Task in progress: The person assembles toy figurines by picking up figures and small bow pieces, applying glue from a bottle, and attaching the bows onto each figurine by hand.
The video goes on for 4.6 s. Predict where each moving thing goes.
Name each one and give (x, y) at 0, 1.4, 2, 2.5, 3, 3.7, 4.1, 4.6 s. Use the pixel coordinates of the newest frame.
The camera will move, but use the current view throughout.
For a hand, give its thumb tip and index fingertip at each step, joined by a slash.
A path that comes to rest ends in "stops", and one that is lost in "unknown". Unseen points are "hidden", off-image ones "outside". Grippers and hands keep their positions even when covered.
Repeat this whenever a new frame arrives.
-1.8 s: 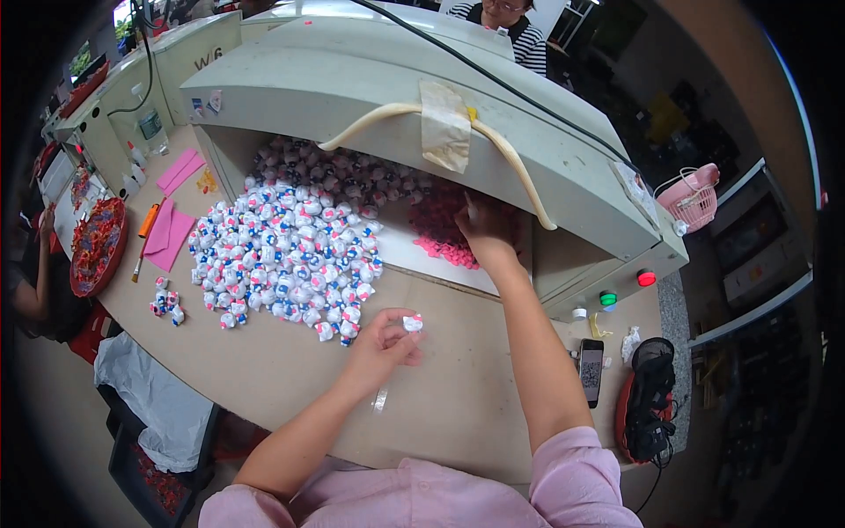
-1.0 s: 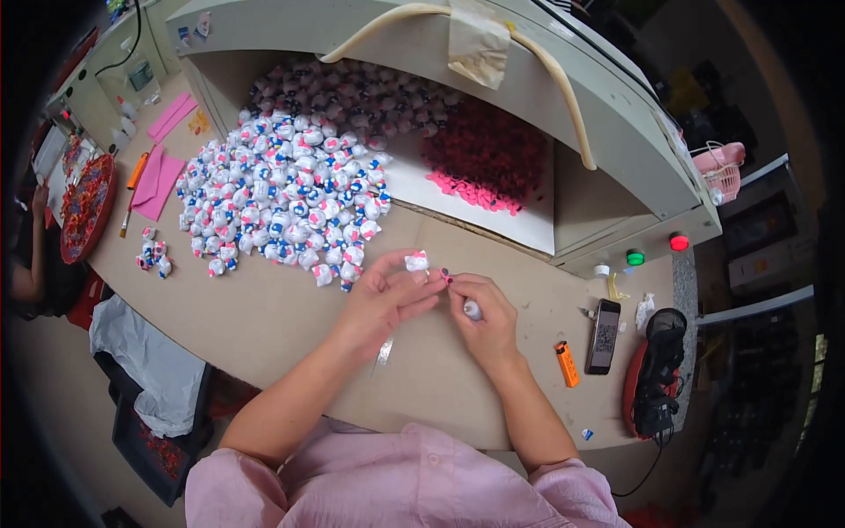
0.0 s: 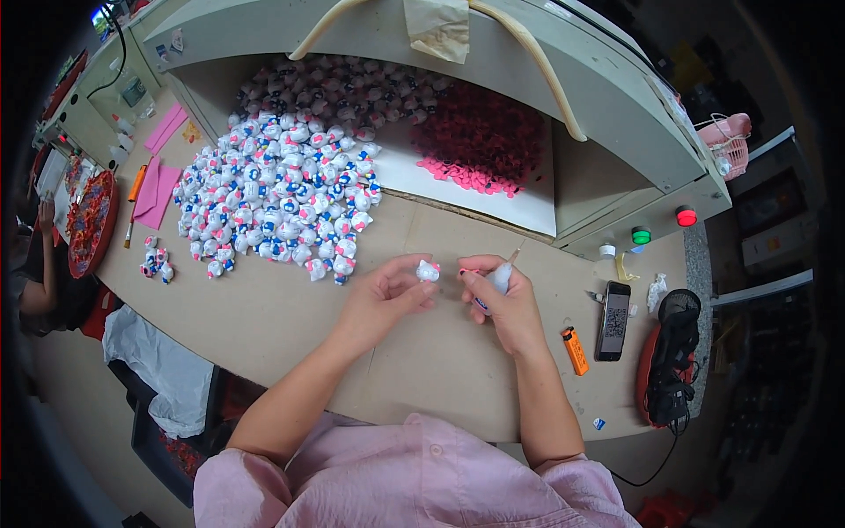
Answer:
translucent glue bottle: (496, 282) (475, 288) (476, 285) (477, 285) (494, 300) (467, 288) (508, 271) (486, 295)
white cat figurine: (428, 271) (435, 281) (434, 279) (436, 281) (272, 289) hidden hidden hidden
white cat figurine: hidden hidden hidden hidden hidden hidden (428, 224) (420, 267)
small pink bow piece: (462, 273) (442, 284) (440, 282) (444, 283) hidden hidden hidden hidden
left hand: (425, 287)/(427, 259) (427, 287)/(437, 267) (425, 285)/(439, 267) (425, 289)/(438, 267) (277, 302)/(269, 277) (370, 156)/(368, 155) (416, 230)/(427, 204) (426, 286)/(420, 248)
right hand: (467, 275)/(463, 267) (441, 293)/(450, 276) (438, 294)/(444, 278) (441, 290)/(446, 276) (489, 272)/(472, 273) (443, 295)/(451, 275) (523, 269)/(507, 264) (462, 299)/(488, 282)

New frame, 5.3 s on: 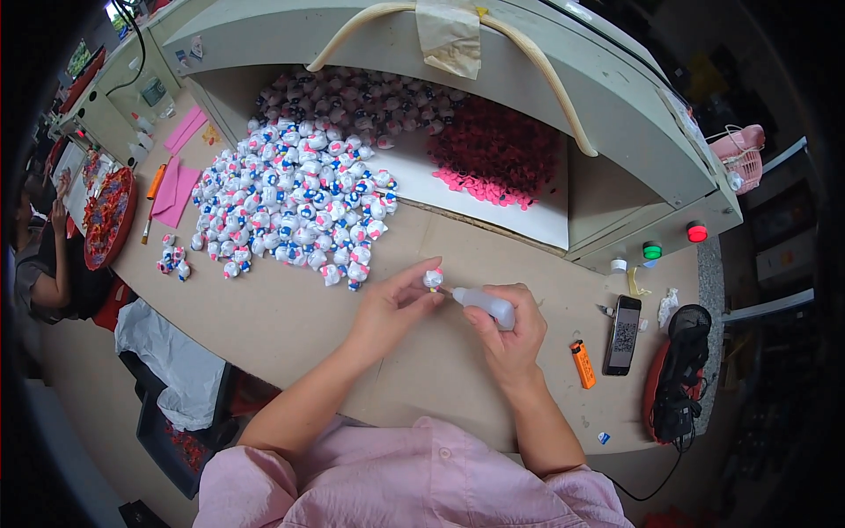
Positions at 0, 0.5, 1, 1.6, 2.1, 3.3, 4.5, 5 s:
translucent glue bottle: (487, 306) (487, 307) (488, 307) (501, 292) (475, 158) (473, 133) (501, 308) (494, 304)
white cat figurine: (433, 279) (431, 279) (429, 279) (430, 276) (429, 269) (437, 268) (449, 287) (453, 294)
left hand: (438, 299)/(436, 262) (435, 300)/(437, 264) (432, 297)/(433, 269) (434, 293)/(434, 260) (432, 281)/(431, 261) (438, 282)/(439, 257) (444, 304)/(444, 272) (443, 311)/(448, 281)
right hand: (460, 310)/(487, 293) (458, 311)/(485, 294) (460, 311)/(488, 293) (486, 292)/(503, 284) (463, 168)/(477, 149) (466, 135)/(466, 116) (479, 299)/(471, 294) (463, 306)/(466, 302)

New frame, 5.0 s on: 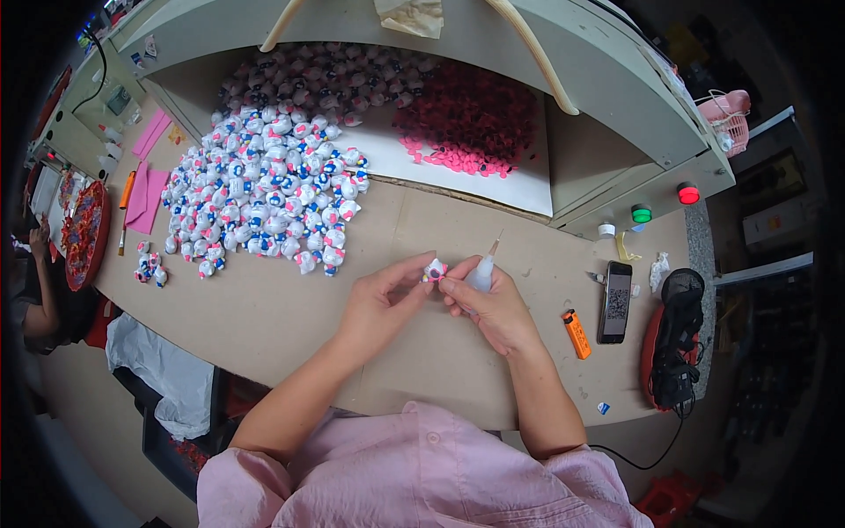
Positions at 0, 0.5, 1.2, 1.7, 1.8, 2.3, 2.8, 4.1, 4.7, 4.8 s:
translucent glue bottle: (479, 279) (474, 279) (477, 283) (475, 281) (476, 281) (470, 281) (481, 300) (505, 280) (488, 285) (481, 291)
white cat figurine: (434, 271) (433, 272) (437, 280) (439, 281) (440, 281) (430, 280) (198, 292) (169, 288) stops
left hand: (425, 289)/(429, 258) (424, 279)/(430, 261) (422, 287)/(431, 268) (426, 290)/(432, 266) (425, 291)/(432, 267) (419, 290)/(427, 267) (209, 302)/(199, 288) (440, 274)/(440, 250) (413, 280)/(414, 242) (416, 285)/(418, 246)
right hand: (447, 283)/(449, 278) (439, 284)/(451, 268) (434, 293)/(444, 275) (442, 290)/(443, 268) (442, 291)/(445, 270) (434, 294)/(440, 273) (470, 277)/(449, 272) (531, 273)/(506, 276) (472, 285)/(490, 275) (458, 294)/(483, 277)

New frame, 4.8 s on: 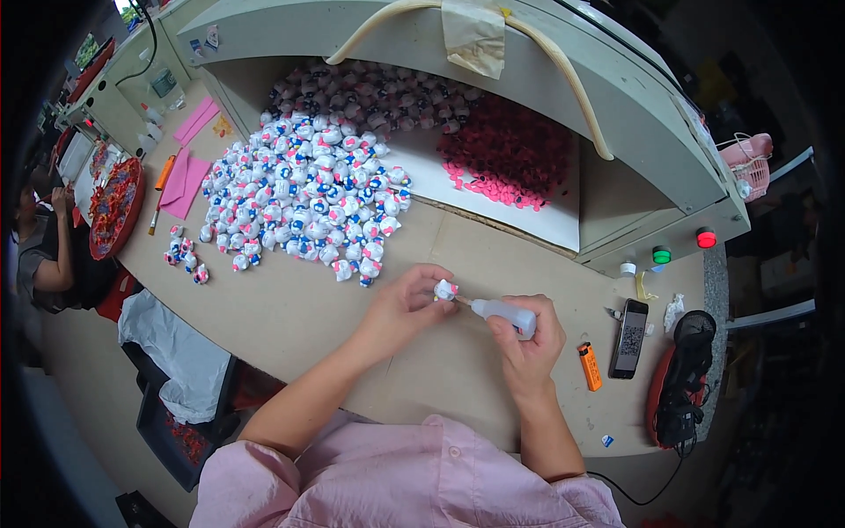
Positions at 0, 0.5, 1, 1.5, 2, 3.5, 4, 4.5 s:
translucent glue bottle: (507, 315) (497, 315) (492, 317) (495, 316) (498, 317) (507, 155) (491, 294) (491, 294)
white cat figurine: (445, 290) (443, 285) (444, 287) (444, 287) (442, 286) (436, 268) (444, 276) (448, 283)
left hand: (445, 304)/(451, 268) (444, 301)/(449, 271) (445, 304)/(450, 274) (444, 303)/(450, 274) (444, 302)/(446, 278) (443, 285)/(446, 258) (444, 292)/(446, 263) (443, 297)/(448, 272)
right hand: (486, 316)/(510, 303) (466, 320)/(498, 301) (463, 322)/(493, 303) (465, 320)/(495, 303) (468, 320)/(498, 303) (487, 161)/(502, 148) (464, 293)/(463, 293) (459, 293)/(464, 295)

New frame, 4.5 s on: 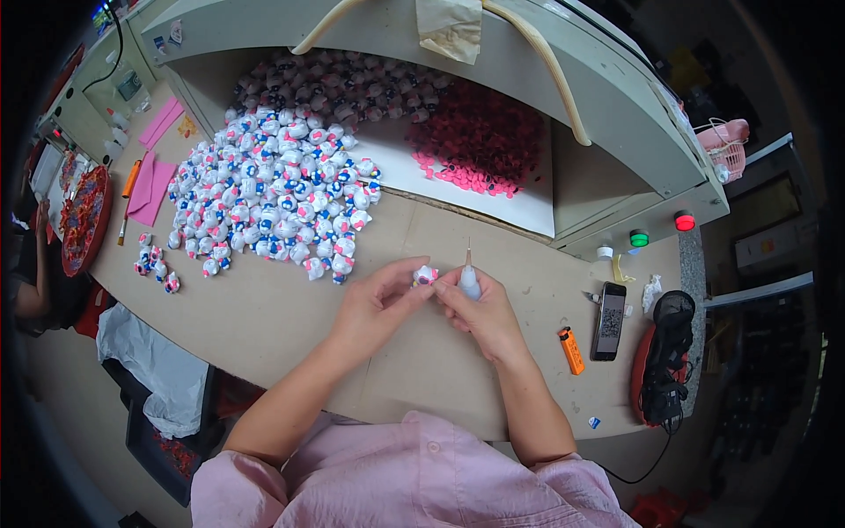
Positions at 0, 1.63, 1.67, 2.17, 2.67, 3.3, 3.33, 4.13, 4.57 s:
white cat figurine: (425, 276) hidden hidden (212, 295) stops
white cat figurine: hidden hidden hidden (426, 279) (410, 267) stops
left hand: (421, 290)/(424, 264) (372, 170)/(373, 152) (373, 174)/(374, 158) (424, 276)/(432, 254) (414, 286)/(413, 250) stops
right hand: (437, 285)/(441, 287) (437, 292)/(453, 281) (438, 291)/(454, 281) (470, 278)/(467, 261) (466, 289)/(485, 275) (441, 299)/(465, 283) stops

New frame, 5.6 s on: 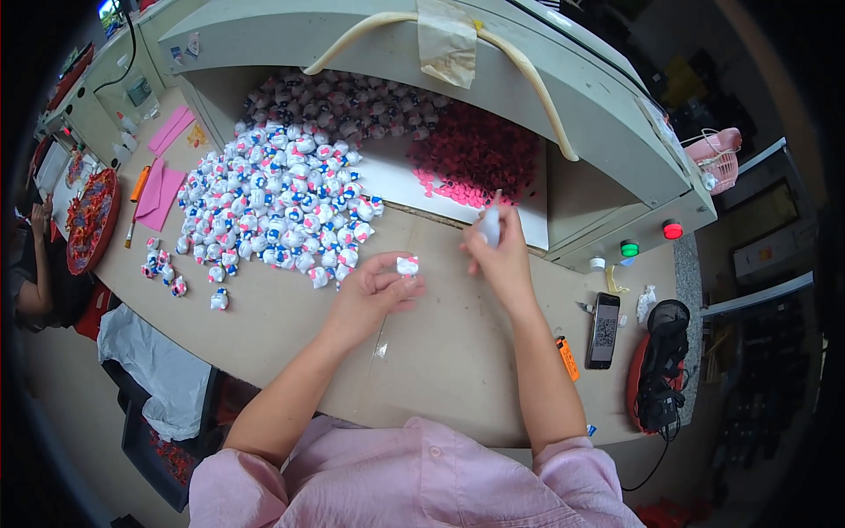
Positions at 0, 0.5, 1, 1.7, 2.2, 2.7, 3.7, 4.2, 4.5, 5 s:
translucent glue bottle: (491, 226) (478, 180) (496, 293) (466, 295) (461, 294) (462, 296) (475, 286) (487, 285) (470, 307) (463, 307)
white cat figurine: (407, 265) (388, 250) (432, 272) (425, 286) (426, 287) (424, 292) (248, 272) stops
small pink bow piece: hidden hidden (460, 283) (426, 290) (432, 289) (430, 294) hidden hidden hidden hidden
left hand: (410, 280)/(408, 259) (394, 265)/(394, 245) (428, 282)/(429, 256) (421, 303)/(425, 269) (417, 288)/(430, 272) (413, 293)/(431, 281) (370, 217)/(375, 202) (415, 306)/(415, 273) (407, 301)/(404, 272) (405, 300)/(406, 271)
right hand: (469, 224)/(480, 223) (449, 188)/(459, 191) (464, 285)/(466, 277) (437, 295)/(440, 293) (432, 297)/(440, 285) (427, 300)/(437, 287) (448, 295)/(461, 281) (486, 281)/(488, 279) (450, 306)/(474, 292) (434, 312)/(462, 294)

